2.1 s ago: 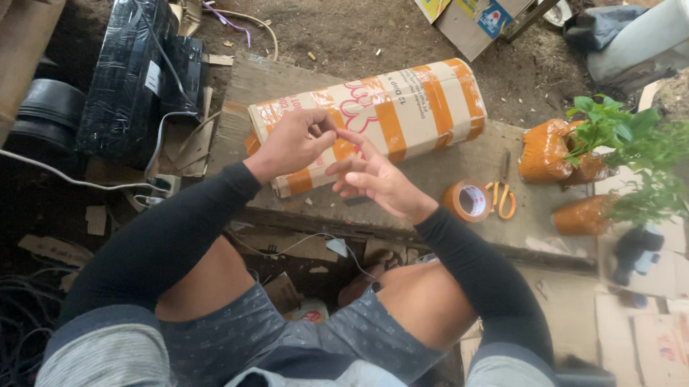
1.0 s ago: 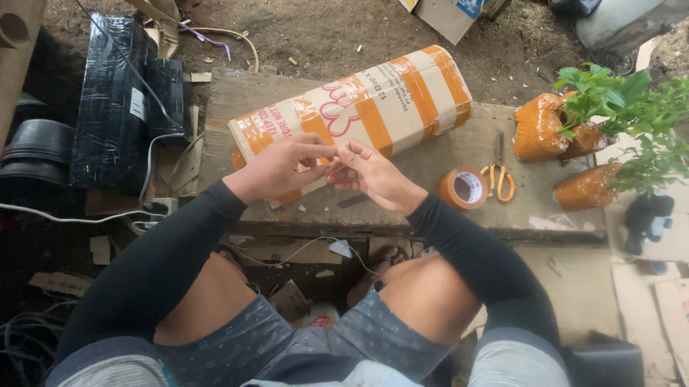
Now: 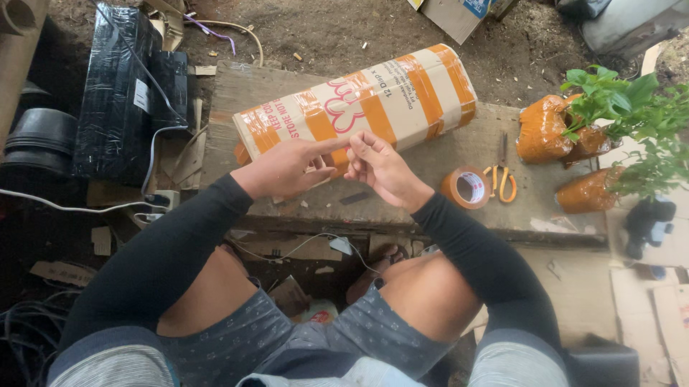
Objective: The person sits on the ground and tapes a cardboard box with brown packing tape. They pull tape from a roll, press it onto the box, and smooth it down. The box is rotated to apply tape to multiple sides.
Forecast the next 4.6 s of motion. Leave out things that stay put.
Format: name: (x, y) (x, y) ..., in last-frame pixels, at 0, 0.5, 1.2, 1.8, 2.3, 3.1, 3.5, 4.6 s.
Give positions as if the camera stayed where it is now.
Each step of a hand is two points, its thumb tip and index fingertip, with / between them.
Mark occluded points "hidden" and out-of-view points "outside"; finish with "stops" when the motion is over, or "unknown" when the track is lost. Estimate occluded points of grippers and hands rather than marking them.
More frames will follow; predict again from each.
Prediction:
left hand: (331, 174)/(352, 133) (327, 181)/(350, 130) (326, 181)/(350, 129) (327, 181)/(351, 130) (327, 187)/(354, 132) stops

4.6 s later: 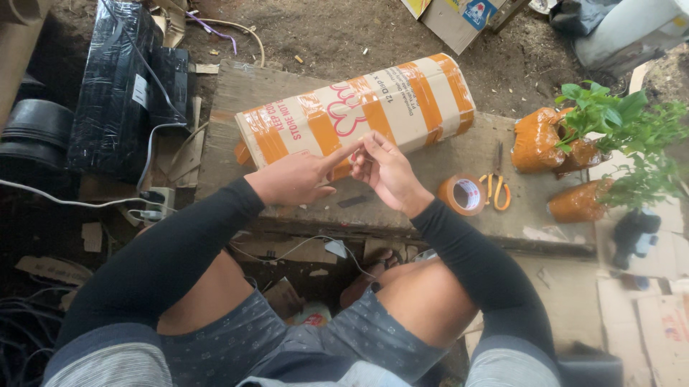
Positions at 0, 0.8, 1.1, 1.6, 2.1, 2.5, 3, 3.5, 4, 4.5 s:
cardboard box wrapped with orange-brown tape: (356, 116) (351, 130) (355, 128) (354, 145) (341, 186) (336, 193) (315, 187) (327, 211) stops
left hand: (331, 193)/(358, 136) (399, 198)/(391, 187) (362, 153)/(377, 158) (423, 280)/(427, 283) (288, 162)/(281, 153) (289, 236)/(270, 206) (304, 228)/(263, 193) (299, 263)/(286, 245) (302, 250)/(302, 246) (309, 257)/(309, 255)
right hand: (369, 137)/(362, 147) (338, 88)/(343, 71) (335, 86)/(345, 87) (349, 109)/(356, 100) (335, 188)/(344, 170) (343, 245)/(365, 215) (349, 181)/(358, 158) (381, 204)/(387, 210) (345, 265)/(339, 251) (336, 252)/(331, 242)

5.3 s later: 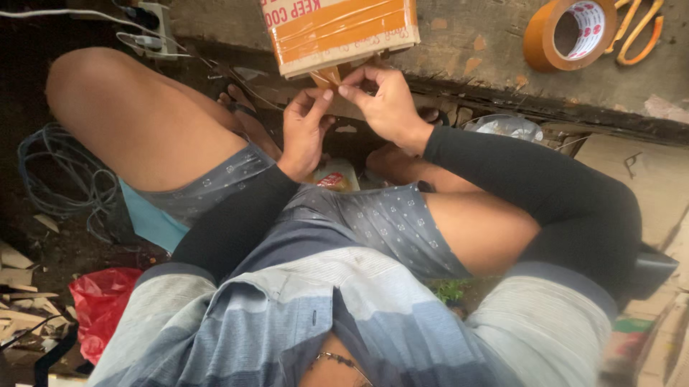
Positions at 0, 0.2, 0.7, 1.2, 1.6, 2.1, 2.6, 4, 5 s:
left hand: (325, 95)/(326, 97) (325, 93)/(328, 90) (331, 98)/(328, 88) (326, 101)/(314, 94) (329, 102)/(321, 89) (317, 109)/(318, 91) (310, 94)/(313, 105) (304, 101)/(307, 115) (333, 94)/(337, 94)
right hand: (342, 89)/(344, 88) (344, 89)/(343, 89) (347, 87)/(342, 87) (349, 87)/(346, 81) (342, 92)/(344, 88) (341, 94)/(339, 89) (374, 88)/(376, 86) (359, 95)/(364, 89) (357, 93)/(361, 91)

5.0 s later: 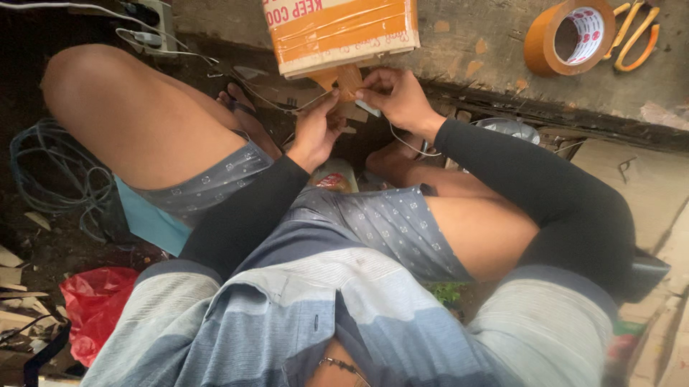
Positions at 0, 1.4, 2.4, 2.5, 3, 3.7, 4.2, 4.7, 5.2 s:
left hand: (334, 95)/(338, 95) (349, 106)/(351, 115) (324, 102)/(316, 103) (307, 92)/(305, 92) (320, 92)/(318, 99) (316, 101)/(314, 105) (311, 105)/(320, 109) (356, 146)/(355, 149) (356, 86)/(355, 77)
right hand: (359, 94)/(363, 92) (365, 118)/(368, 115) (356, 109)/(352, 71) (362, 111)/(355, 80) (367, 109)/(364, 101) (365, 111)/(361, 102) (367, 117)/(370, 110) (369, 114)/(383, 111) (403, 147)/(407, 137)

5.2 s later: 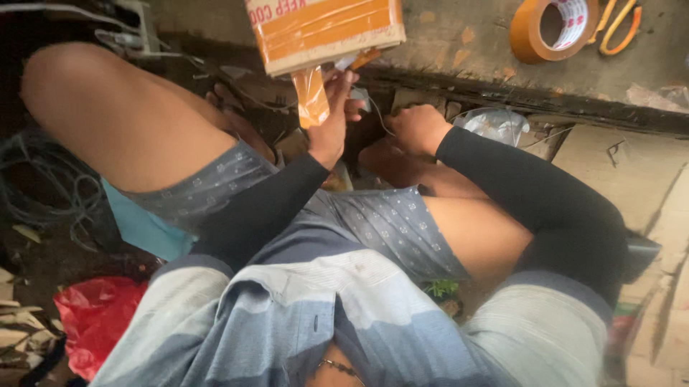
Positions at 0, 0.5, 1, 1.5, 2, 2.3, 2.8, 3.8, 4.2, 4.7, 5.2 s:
cardboard box wrapped with orange-brown tape: (325, 27) (325, 27) (325, 27) (325, 27) (325, 27) (325, 27) (325, 27) outside outside outside outside
left hand: (344, 81)/(343, 72) (357, 86)/(358, 82) (369, 104)/(372, 105) (375, 122)/(378, 126) (355, 126)/(364, 136) (273, 81)/(300, 94) (302, 83)/(302, 98) (380, 40)/(382, 13) (376, 45)/(377, 16) (364, 41)/(377, 17) (365, 46)/outside
right hand: (394, 140)/(398, 130) (397, 118)/(398, 112) (391, 72)/(380, 77) (396, 108)/(393, 103) (380, 55)/(366, 73) (380, 63)/(377, 75) (381, 66)/(396, 76) (382, 59)/(369, 66) (375, 60)/(372, 73) (393, 65)/(395, 65) (365, 12)/(366, 3)

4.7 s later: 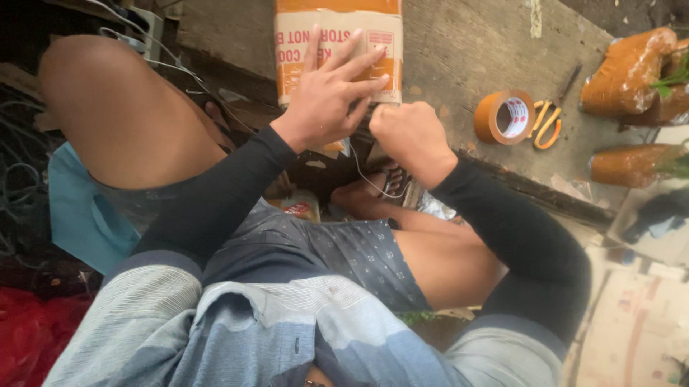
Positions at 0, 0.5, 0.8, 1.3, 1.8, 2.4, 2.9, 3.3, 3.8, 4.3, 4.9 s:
cardboard box wrapped with orange-brown tape: (339, 48) (337, 50) (338, 49) (335, 53) (334, 54) (332, 51) (330, 39) (335, 42) (367, 64) (373, 64) (372, 52)
left hand: (366, 101)/(381, 85) (366, 105)/(358, 34) (377, 99)/(359, 29) (378, 98)/(374, 61) (380, 99)/(368, 56) (372, 82)/(374, 50) (309, 51)/outside (307, 75)/(272, 27) (329, 140)/(326, 131) (359, 145)/(363, 145) (323, 113)/(317, 114)
right hand: (384, 124)/(386, 125) (372, 80)/(375, 74) (375, 97)/(438, 9) (381, 81)/(389, 71) (373, 59)/(377, 50) (393, 38)/(389, 14) (384, 65)/(406, 34) (402, 51)/(391, 39) (443, 66)/(429, 64) (373, 136)/(380, 131) (364, 112)/(369, 117)

